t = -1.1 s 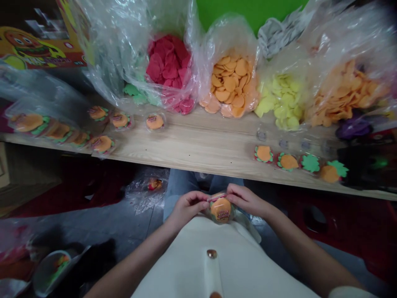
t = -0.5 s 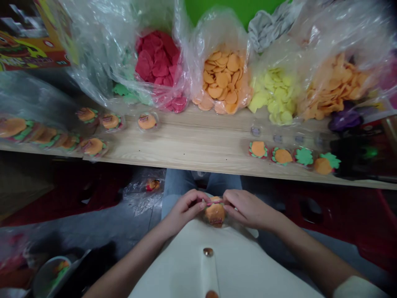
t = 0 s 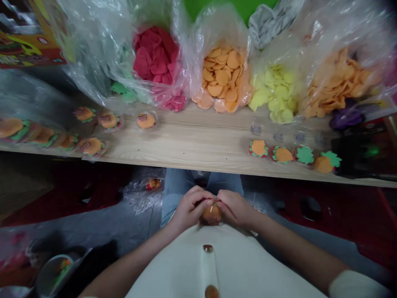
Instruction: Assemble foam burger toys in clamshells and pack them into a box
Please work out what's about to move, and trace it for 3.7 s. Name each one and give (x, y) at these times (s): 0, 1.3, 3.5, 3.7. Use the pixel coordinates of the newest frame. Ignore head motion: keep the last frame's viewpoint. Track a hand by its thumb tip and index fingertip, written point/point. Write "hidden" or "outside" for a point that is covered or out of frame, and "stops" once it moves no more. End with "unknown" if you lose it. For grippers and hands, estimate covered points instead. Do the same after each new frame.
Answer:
foam burger in clear clamshell: (211, 213) (192, 219) (216, 137) (210, 138)
left hand: (210, 201)/(214, 200) (193, 206)/(199, 207) (214, 134)/(211, 131) (207, 138)/(202, 133)
right hand: (218, 204)/(221, 208) (200, 211)/(203, 213) (330, 170)/(319, 171) (232, 160)/(235, 145)

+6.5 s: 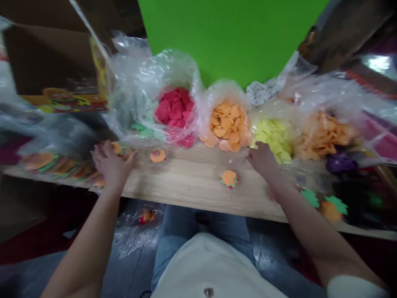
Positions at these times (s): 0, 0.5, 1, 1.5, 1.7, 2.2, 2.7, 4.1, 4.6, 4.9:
foam burger in clear clamshell: (230, 178) (226, 188) (215, 191) (203, 188) (208, 186) (208, 186) (204, 220) (206, 243) (204, 260) (202, 263)
left hand: (138, 151)/(111, 141) (134, 151)/(115, 143) (194, 191)/(199, 191) (197, 188)/(198, 188) (195, 185)/(199, 188) (200, 188)/(198, 190) (194, 215)/(196, 215) (211, 248)/(204, 230) (200, 245)/(199, 247) (196, 253)/(198, 251)
right hand: (250, 157)/(251, 156) (234, 162)/(237, 164) (221, 163)/(223, 165) (215, 202)/(206, 192) (216, 211)/(205, 199) (223, 182)/(222, 188) (219, 223)/(221, 231) (218, 238)/(219, 243) (217, 251)/(218, 254) (215, 253)/(214, 256)

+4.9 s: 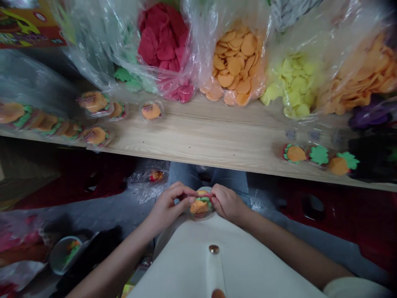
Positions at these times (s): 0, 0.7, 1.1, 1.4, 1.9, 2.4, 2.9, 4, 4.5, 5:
foam burger in clear clamshell: (201, 206) (195, 211) (191, 200) (197, 187) (202, 185) (206, 195) (207, 200) (205, 178) (209, 169) (207, 197)
left hand: (193, 199)/(196, 197) (195, 200)/(197, 202) (192, 182)/(192, 184) (194, 172)/(195, 174) (191, 182)/(192, 177) (201, 183)/(203, 181) (202, 186)/(203, 186) (207, 160)/(206, 163) (197, 168)/(197, 164) (199, 185)/(200, 185)
right hand: (212, 198)/(212, 201) (202, 204)/(204, 207) (198, 184)/(202, 189) (210, 181)/(210, 185) (215, 183)/(216, 189) (217, 182)/(217, 186) (215, 189)/(219, 196) (209, 172)/(205, 167) (215, 170)/(214, 160) (219, 187)/(222, 195)

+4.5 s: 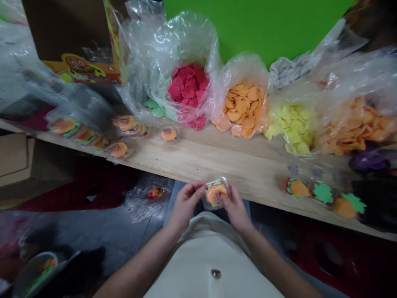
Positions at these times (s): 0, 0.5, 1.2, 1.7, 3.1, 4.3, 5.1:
foam burger in clear clamshell: (216, 194) (211, 223) (210, 235) (213, 235) (216, 229) (212, 235) (233, 195)
left hand: (205, 191)/(205, 187) (204, 208)/(205, 209) (204, 221)/(209, 223) (214, 215)/(214, 221) (216, 210)/(214, 209) (211, 216)/(211, 220) (238, 206)/(234, 182)
right hand: (221, 195)/(220, 185) (224, 213)/(226, 222) (223, 232)/(223, 236) (217, 221)/(222, 226) (218, 213)/(226, 220) (219, 224)/(226, 233) (247, 202)/(244, 204)

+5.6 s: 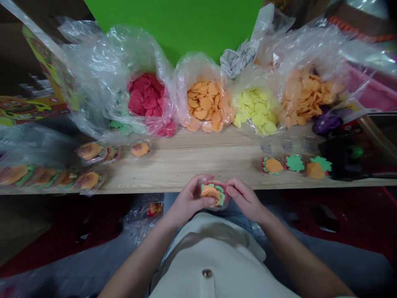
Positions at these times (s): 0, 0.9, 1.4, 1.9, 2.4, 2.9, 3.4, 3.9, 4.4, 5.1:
foam burger in clear clamshell: (213, 194) (202, 168) (204, 168) (202, 161) (204, 161) (192, 160) (185, 165) (132, 147) (158, 159) (166, 156)
left hand: (215, 199)/(211, 178) (207, 163)/(205, 161) (207, 163)/(206, 161) (204, 155)/(203, 152) (199, 162)/(197, 159) (183, 160)/(183, 159) (169, 168)/(168, 164) (115, 136)/(119, 139) (138, 158)/(141, 156) (152, 151)/(150, 149)
right hand: (228, 187)/(228, 195) (370, 162)/(370, 165) (370, 174)/(369, 179) unknown

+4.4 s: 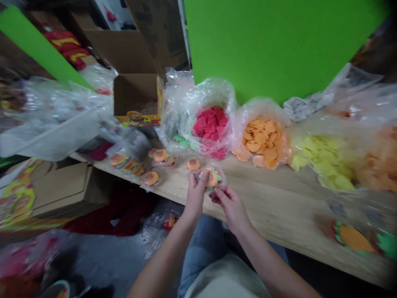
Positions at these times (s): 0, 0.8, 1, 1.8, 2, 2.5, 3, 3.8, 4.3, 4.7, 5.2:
foam burger in clear clamshell: (211, 178) (214, 176) (215, 174) (219, 167) stops
foam burger in clear clamshell: (354, 238) (354, 238) (354, 238) (290, 213) (285, 210) (283, 208) (265, 255) (250, 289) (244, 257) (244, 244) (245, 222)
right hand: (216, 188)/(213, 191) (238, 226)/(231, 229) (288, 216)/(281, 214) (324, 206)/(313, 193) (308, 235)/(296, 214) (297, 237)/(290, 216) (283, 246)/(285, 257) (263, 276)/(267, 289) (261, 251)/(260, 259) (254, 230)/(258, 239) (263, 237)/(258, 238)

